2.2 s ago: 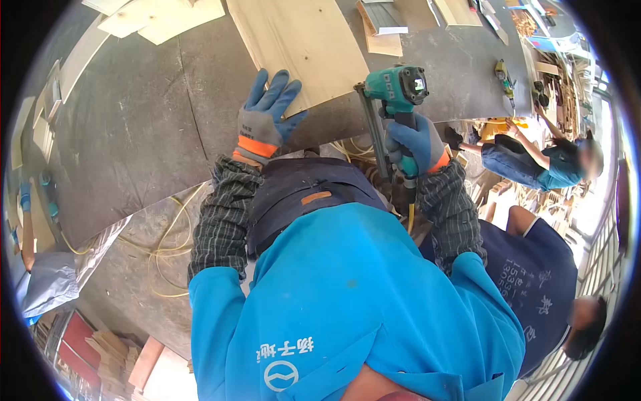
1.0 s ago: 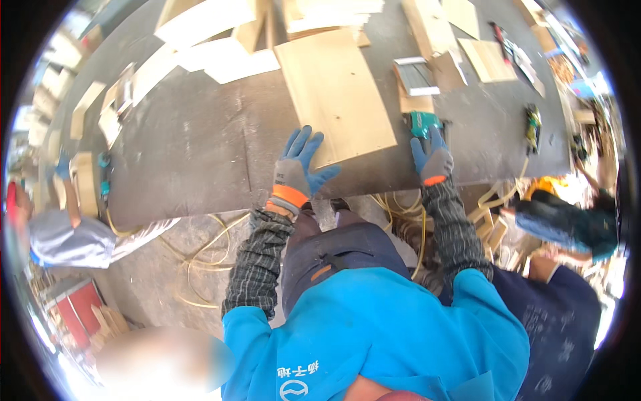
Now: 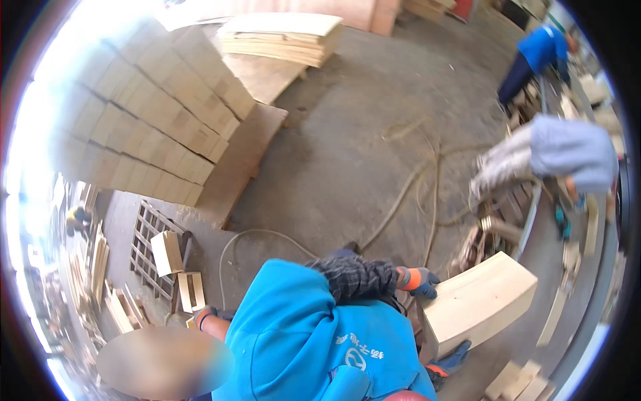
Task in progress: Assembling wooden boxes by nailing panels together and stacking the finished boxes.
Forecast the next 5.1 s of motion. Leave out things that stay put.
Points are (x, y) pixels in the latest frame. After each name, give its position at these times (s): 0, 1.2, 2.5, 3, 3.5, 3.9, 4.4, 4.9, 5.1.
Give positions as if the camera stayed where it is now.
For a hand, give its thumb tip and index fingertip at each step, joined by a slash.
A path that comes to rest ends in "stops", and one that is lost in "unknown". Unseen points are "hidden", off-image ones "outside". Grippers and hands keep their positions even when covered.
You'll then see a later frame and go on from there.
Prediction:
wooden box with bottom panel: (477, 304) (241, 6) (173, 31) (173, 33) hidden hidden hidden hidden hidden
left hand: (437, 299)/(436, 288) (263, 44)/(263, 40) (176, 48)/(183, 44) (203, 60)/(204, 63) (296, 157)/(298, 159) (355, 207)/(356, 215) (435, 257)/(437, 258) (512, 380)/(526, 376) outside/(539, 400)
right hand: (470, 342)/(466, 341) (253, 23)/(252, 15) (174, 36)/(167, 34) (174, 38)/(167, 38) (227, 82)/(221, 85) (278, 161)/(271, 175) (326, 299)/(326, 311) (353, 375)/(350, 382) (359, 380)/(350, 383)

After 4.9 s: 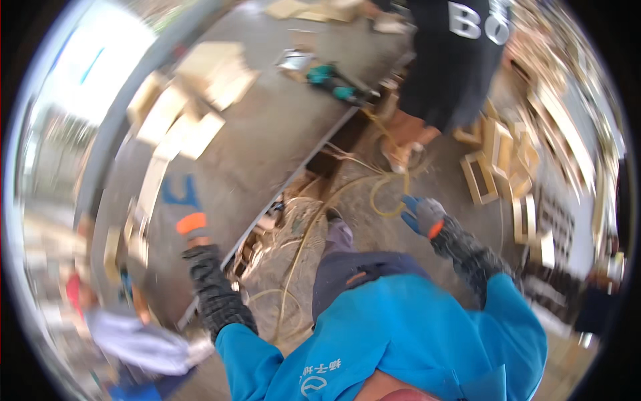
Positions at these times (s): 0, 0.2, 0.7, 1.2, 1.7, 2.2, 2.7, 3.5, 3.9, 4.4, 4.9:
teal pneumatic nail gun: (335, 84) (335, 84) (335, 84) (317, 76) (313, 76) (299, 64) stops
open rectangular wooden frame: (156, 107) (156, 107) (146, 109) (139, 107) (246, 122) (266, 128) (266, 129) (266, 129) hidden hidden hidden
thin plywood panel: (208, 62) (208, 62) (208, 62) (208, 62) (208, 62) (208, 62) (197, 69) (249, 97) (257, 116) stops
left hand: (190, 178)/(171, 178) (159, 115)/(138, 120) (155, 94)/(147, 101) (140, 124)/(134, 124) (257, 169)/(246, 158) (263, 179)/(261, 167) (267, 194)/(248, 189) (242, 143)/(243, 143) (235, 170)/(236, 167) (266, 177)/(245, 170) (246, 177)/(237, 167)
right hand: (407, 215)/(408, 200) (398, 202)/(405, 191) (358, 152)/(363, 141) (334, 91)/(332, 80) (320, 84)/(325, 69) (305, 64)/(305, 46) (225, 60)/(233, 58) (268, 140)/(268, 137) (310, 104)/(313, 86) (318, 101)/(307, 89) (316, 100)/(307, 96)

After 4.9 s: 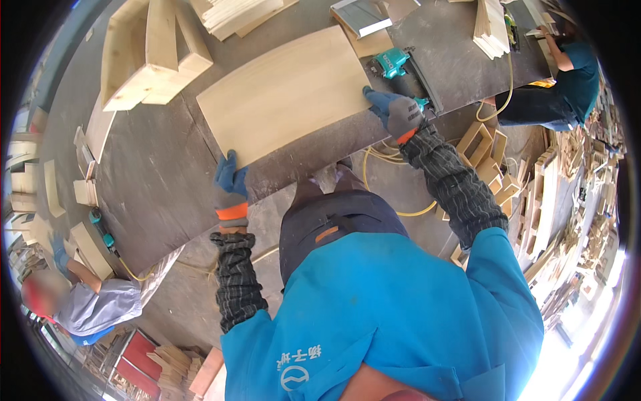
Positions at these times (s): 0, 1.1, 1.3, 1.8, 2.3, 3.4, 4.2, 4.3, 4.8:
teal pneumatic nail gun: (403, 74) (403, 74) (403, 74) (402, 67) (412, 111) (402, 117) (311, 179) (275, 186) (220, 198)
thin plywood panel: (285, 94) (290, 94) (293, 92) (292, 92) (289, 92) (284, 100) (272, 106) (267, 110) (251, 116)
left hand: (241, 167)/(232, 151) (332, 124)/(330, 104) (330, 122)/(329, 105) (330, 123)/(330, 105) (332, 123)/(331, 107) (332, 123)/(330, 106) (248, 165)/(239, 143) stops
right hand: (378, 109)/(369, 91) (377, 111)/(367, 90) (384, 107)/(383, 87) (404, 84)/(417, 65) (415, 139)/(414, 137) (413, 139)/(411, 136) (344, 192)/(352, 190) (316, 198)/(324, 191) (269, 200)/(279, 191)

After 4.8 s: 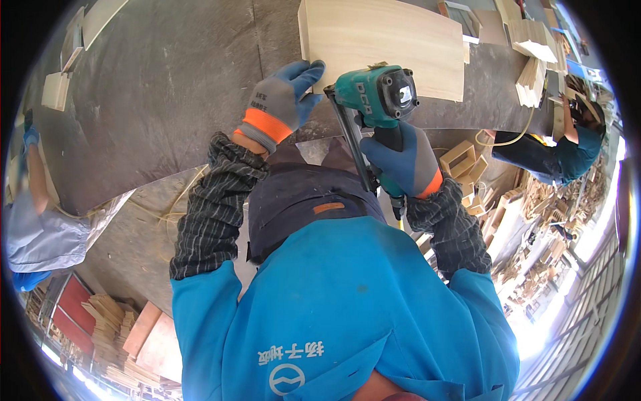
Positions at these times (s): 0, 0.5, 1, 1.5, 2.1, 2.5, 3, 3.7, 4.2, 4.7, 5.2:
teal pneumatic nail gun: (375, 115) (383, 113) (441, 131) (439, 125) (417, 119) (434, 127) (448, 127) (485, 137) (481, 130) (458, 139) (446, 83)
thin plywood panel: (385, 46) (385, 47) (386, 47) (386, 47) (388, 44) (387, 44) (388, 46) (389, 46) (391, 43) (384, 48) (359, 70)
left hand: (318, 93)/(323, 67) (319, 92)/(324, 67) (370, 93)/(377, 63) (370, 89)/(375, 62) (364, 90)/(380, 62) (370, 90)/(378, 63) (371, 89)/(376, 63) (366, 90)/(373, 62) (364, 90)/(370, 62) (349, 15)/outside (318, 150)/(318, 106)
right hand: (368, 144)/(369, 138) (377, 143)/(378, 140) (427, 154)/(424, 145) (424, 145)/(419, 135) (403, 145)/(398, 134) (418, 149)/(415, 139) (431, 145)/(426, 135) (465, 147)/(458, 136) (468, 142)/(461, 136) (444, 149)/(440, 143) (430, 95)/(423, 87)

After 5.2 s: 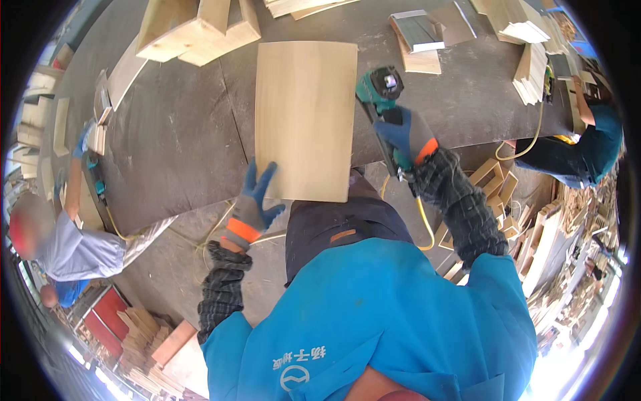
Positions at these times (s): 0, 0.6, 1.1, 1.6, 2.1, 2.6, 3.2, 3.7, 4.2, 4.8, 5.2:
teal pneumatic nail gun: (384, 108) (437, 142) (390, 157) (365, 157) (370, 158) (388, 154) (414, 153) (438, 161) (418, 162) (436, 98) (363, 167)
thin plywood panel: (306, 118) (334, 87) (342, 96) (340, 94) (338, 93) (339, 92) (339, 90) (332, 83) (336, 98) (317, 90) (321, 97)
left hand: (281, 194)/(270, 159) (328, 142)/(318, 113) (326, 143)/(320, 117) (326, 142)/(322, 116) (329, 142)/(323, 117) (325, 143)/(321, 117) (326, 144)/(321, 118) (332, 150)/(325, 124) (265, 118)/(257, 85) (274, 156)/(263, 135) (307, 163)/(297, 137)
right hand: (379, 124)/(379, 116) (428, 162)/(430, 154) (385, 183)/(389, 175) (361, 187)/(366, 178) (365, 186)/(368, 176) (382, 178)/(383, 166) (407, 173)/(405, 161) (430, 176)/(429, 166) (408, 185)/(413, 175) (424, 114)/(424, 111) (361, 198)/(366, 194)

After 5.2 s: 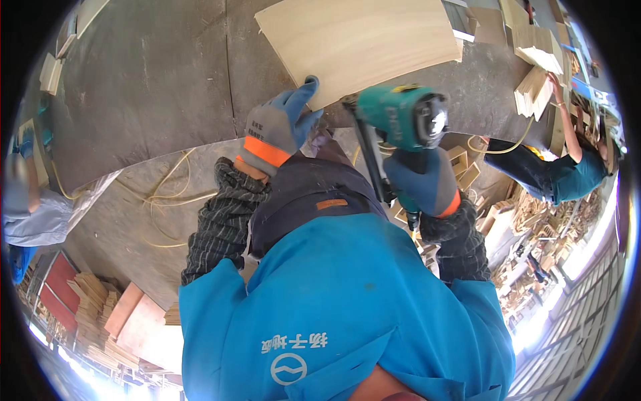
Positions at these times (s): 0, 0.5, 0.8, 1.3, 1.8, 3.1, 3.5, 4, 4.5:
teal pneumatic nail gun: (399, 132) (372, 128) (382, 128) (403, 121) (427, 111) (403, 107) (433, 114) (454, 121) (459, 120)
thin plywood panel: (359, 42) (353, 38) (353, 37) (357, 37) (354, 29) stops
left hand: (317, 112)/(317, 79) (317, 113)/(318, 81) (318, 111)/(318, 81) (316, 109)/(314, 83) (274, 88)/(275, 56) (318, 77)/(332, 50) (316, 78)/(328, 51) (314, 78)/(325, 51) (311, 80)/(323, 52)
right hand: (392, 165)/(393, 162) (368, 161)/(370, 157) (376, 159)/(375, 151) (398, 149)/(390, 130) (417, 135)/(414, 135) (394, 134)/(389, 116) (420, 134)/(415, 117) (440, 135)/(435, 121) (449, 135)/(443, 124)

